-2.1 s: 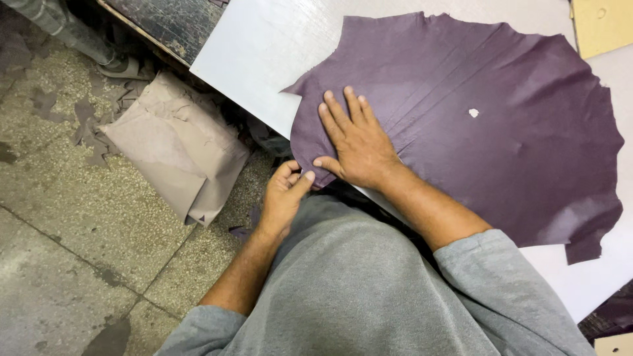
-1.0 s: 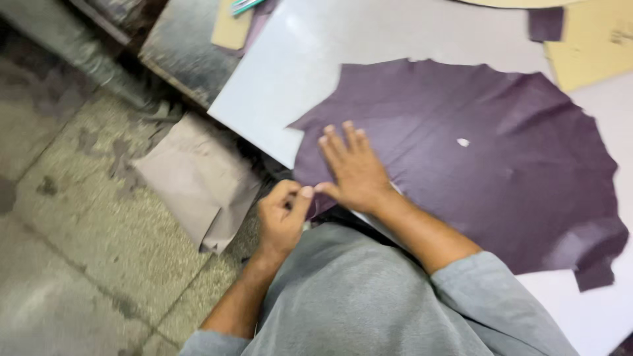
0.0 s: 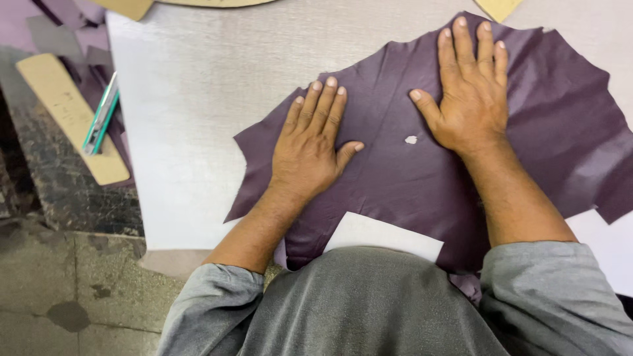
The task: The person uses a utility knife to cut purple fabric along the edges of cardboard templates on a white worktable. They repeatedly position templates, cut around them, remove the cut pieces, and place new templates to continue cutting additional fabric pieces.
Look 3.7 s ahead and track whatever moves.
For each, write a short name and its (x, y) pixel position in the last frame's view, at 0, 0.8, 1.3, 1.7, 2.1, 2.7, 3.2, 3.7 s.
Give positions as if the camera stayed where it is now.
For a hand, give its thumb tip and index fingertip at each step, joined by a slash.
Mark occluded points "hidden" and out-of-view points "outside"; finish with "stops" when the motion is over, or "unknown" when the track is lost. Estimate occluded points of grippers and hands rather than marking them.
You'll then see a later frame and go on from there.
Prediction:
purple leather sheet: (435, 153) (423, 145) (437, 148) (468, 150) (441, 154) (435, 143) (438, 149) (430, 148)
left hand: (362, 145)/(340, 90) (327, 192)/(305, 154) (475, 159)/(491, 103) (482, 100)/(490, 36) (516, 165)/(530, 108) (334, 141)/(292, 103) (281, 187)/(246, 156) (360, 215)/(362, 177)
right hand: (410, 91)/(447, 31) (342, 200)/(349, 145) (534, 190)/(589, 164) (535, 189)/(582, 160) (549, 186)/(594, 154) (560, 174)/(614, 143) (475, 192)/(520, 144) (395, 113)/(404, 56)

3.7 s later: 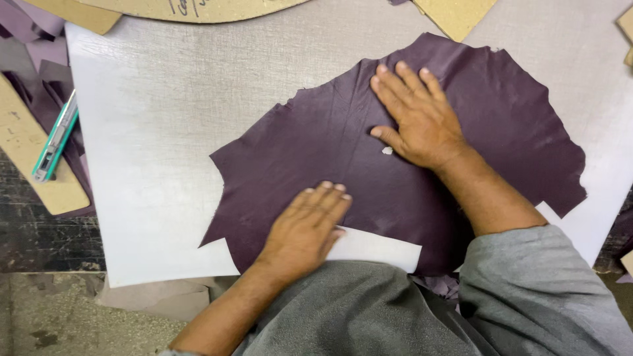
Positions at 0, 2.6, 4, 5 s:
cardboard template marked Bx2 S 444: hidden (560, 109) (315, 183) (305, 174)
left hand: (343, 232)/(342, 193) (255, 219)/(246, 207) (242, 174)/(225, 154) (244, 234)/(242, 226)
right hand: (370, 131)/(375, 77) (591, 123)/(627, 86) (392, 229)/(407, 209) (377, 214)/(383, 195)

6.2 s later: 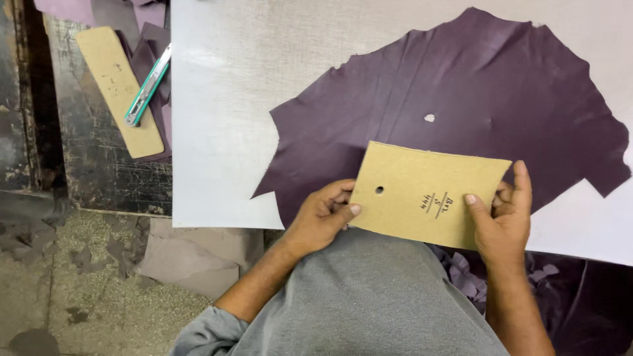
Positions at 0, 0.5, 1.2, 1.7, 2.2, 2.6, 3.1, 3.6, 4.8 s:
cardboard template marked Bx2 S 444: (427, 196) (510, 112) (453, 194) (348, 151) (358, 138) (358, 131) (354, 138) (355, 138) (359, 147)
left hand: (358, 208)/(364, 185) (404, 243)/(413, 196) (338, 224)/(359, 211) (293, 211)/(286, 181) (273, 199)/(261, 178) (263, 187)/(255, 179) (258, 192)/(255, 189) (256, 191)/(254, 187) (369, 199)/(368, 174)
right hand: (471, 199)/(512, 164) (514, 174)/(515, 149) (581, 205)/(521, 168) (410, 168)/(422, 138) (402, 178)/(419, 154) (412, 183)/(421, 166) (412, 184)/(418, 168) (410, 180)/(415, 166) (435, 208)/(455, 176)

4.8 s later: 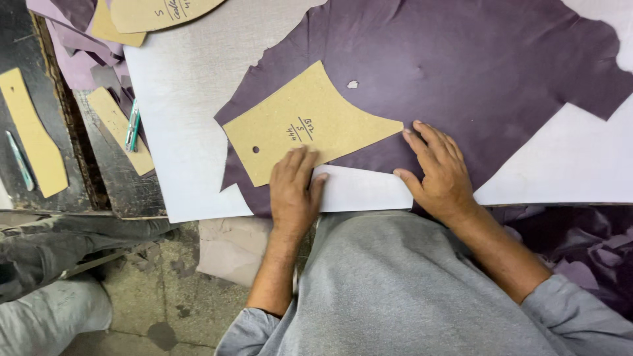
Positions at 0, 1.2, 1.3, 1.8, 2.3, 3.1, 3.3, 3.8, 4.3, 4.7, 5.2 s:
cardboard template marked Bx2 S 444: (297, 129) (293, 126) (296, 128) (290, 128) (283, 136) (290, 127) (291, 121) (293, 121) (290, 155) (286, 207) (299, 207)
left hand: (323, 176)/(312, 152) (243, 151)/(230, 136) (247, 157)/(236, 146) (240, 162)/(238, 153) (234, 164)/(231, 156) (236, 157)/(235, 148) (238, 152)/(236, 144) (240, 154)/(235, 144) (216, 169)/(213, 152) (217, 201)/(210, 188) (223, 198)/(222, 188)
right hand: (398, 174)/(409, 135) (390, 148)/(382, 142) (391, 151)/(382, 147) (381, 154)/(373, 141) (478, 107)/(529, 58) (528, 110)/(563, 68) (453, 126)/(469, 104) (371, 148)/(371, 123) (376, 167)/(372, 158) (374, 206)/(367, 201) (392, 212)/(384, 204)

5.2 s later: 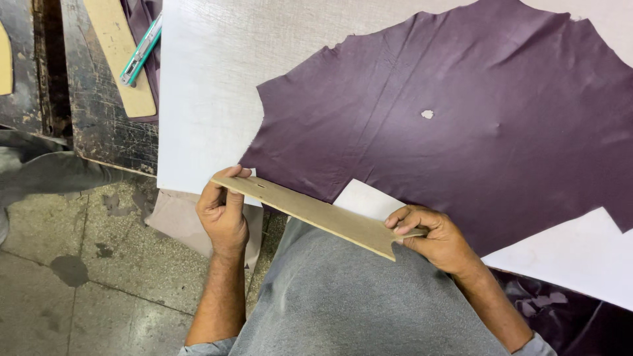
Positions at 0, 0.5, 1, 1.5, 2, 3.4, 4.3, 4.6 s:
cardboard template marked Bx2 S 444: (316, 215) (436, 168) (516, 118) (514, 120) (511, 123) (337, 135) (340, 130) (339, 127)
left hand: (239, 182)/(238, 169) (339, 189)/(332, 160) (357, 150)/(348, 99) (395, 227)/(413, 181) (335, 117)/(313, 73) (274, 162)/(271, 146) stops
right hand: (399, 243)/(398, 236) (499, 212)/(499, 202) (547, 199)/(550, 188) (545, 197)/(549, 186) (544, 196)/(549, 187) (403, 178)/(410, 162) (393, 193)/(400, 171) (394, 188)/(399, 169)

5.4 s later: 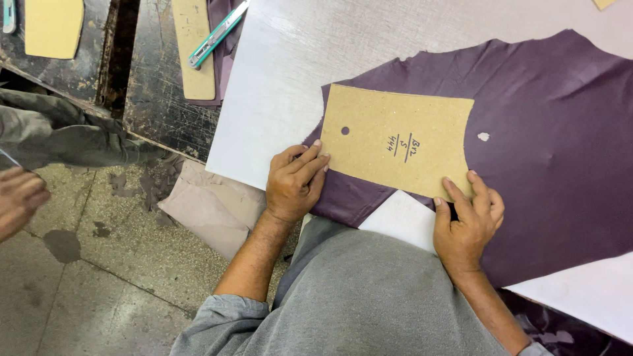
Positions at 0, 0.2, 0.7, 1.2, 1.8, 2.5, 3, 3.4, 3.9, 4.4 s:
cardboard template marked Bx2 S 444: (398, 138) (392, 140) (382, 140) (387, 140) (393, 141) (395, 136) (395, 137) (397, 138) (397, 141) (390, 143)
teal utility knife: (219, 35) (219, 35) (219, 35) (219, 35) (219, 35) (219, 35) (219, 35) (225, 28) (234, 21) (292, 17)
left hand: (322, 167)/(325, 156) (319, 167)/(323, 158) (312, 165)/(313, 158) (310, 164)/(316, 157) (315, 165)/(319, 160) (316, 163)/(320, 156) (252, 70)/(238, 40) unknown
right hand: (437, 201)/(444, 184) (432, 202)/(438, 186) (426, 203)/(423, 184) (391, 193)/(392, 177) (406, 195)/(403, 176) (406, 191)/(401, 175) (403, 192)/(402, 174) (403, 192)/(404, 178) (382, 191)/(391, 167) (363, 189)/(373, 150)

